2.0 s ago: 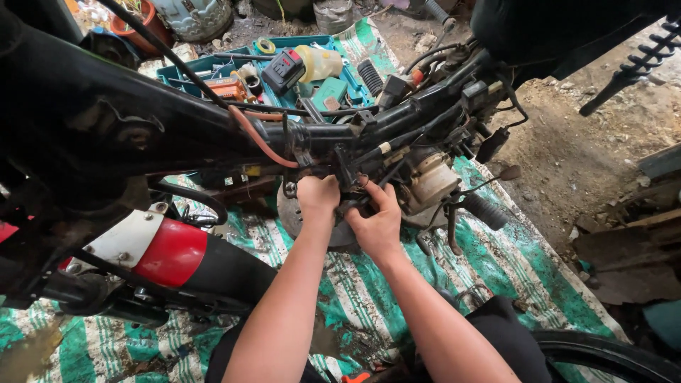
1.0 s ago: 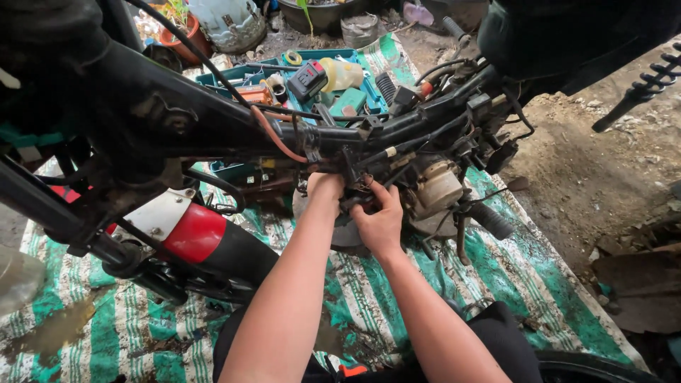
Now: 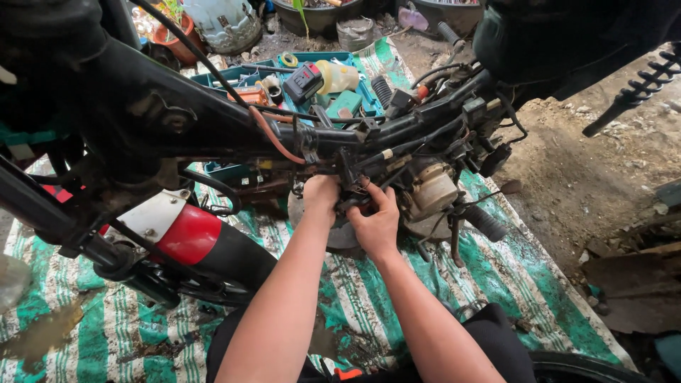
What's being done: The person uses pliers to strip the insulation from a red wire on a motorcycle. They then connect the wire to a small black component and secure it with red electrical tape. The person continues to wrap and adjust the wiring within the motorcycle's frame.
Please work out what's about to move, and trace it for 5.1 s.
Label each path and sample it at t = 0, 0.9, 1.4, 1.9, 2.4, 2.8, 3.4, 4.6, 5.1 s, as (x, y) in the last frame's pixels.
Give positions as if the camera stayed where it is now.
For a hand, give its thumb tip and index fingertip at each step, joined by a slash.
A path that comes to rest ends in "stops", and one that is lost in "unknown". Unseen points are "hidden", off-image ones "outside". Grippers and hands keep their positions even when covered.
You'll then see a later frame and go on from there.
left hand: (336, 175)/(338, 179) (331, 174)/(337, 174) (334, 172)/(332, 175) (332, 176)/(336, 184) (337, 174)/(337, 183) (335, 197)/(329, 182) (326, 179)/(333, 178) (331, 184)/(344, 186) (339, 178)/(353, 184)

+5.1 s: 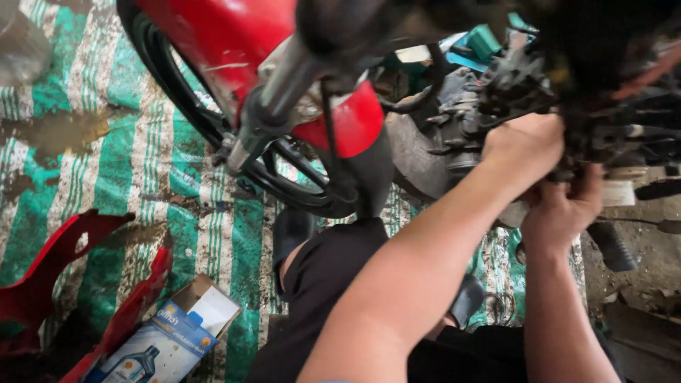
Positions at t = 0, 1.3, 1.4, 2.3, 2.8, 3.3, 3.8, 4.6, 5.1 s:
small black and red component with wires: (566, 168) (520, 163) (521, 164) (523, 166) (524, 167) (524, 169) (520, 170) (524, 163) (531, 164)
left hand: (553, 126)/(547, 141) (489, 125)/(479, 130) (488, 126)/(478, 131) (494, 124)/(480, 130) (488, 128)/(472, 133) (493, 131)/(474, 138) (495, 126)/(475, 135) (499, 131)/(480, 141) (510, 126)/(497, 128)
right hand: (550, 174)/(574, 149) (534, 168)/(579, 140) (538, 166)/(584, 143) (547, 161)/(562, 158) (556, 166)/(561, 158) (557, 167)/(559, 161) (535, 170)/(567, 160) (546, 162)/(564, 155) (548, 161)/(565, 156)

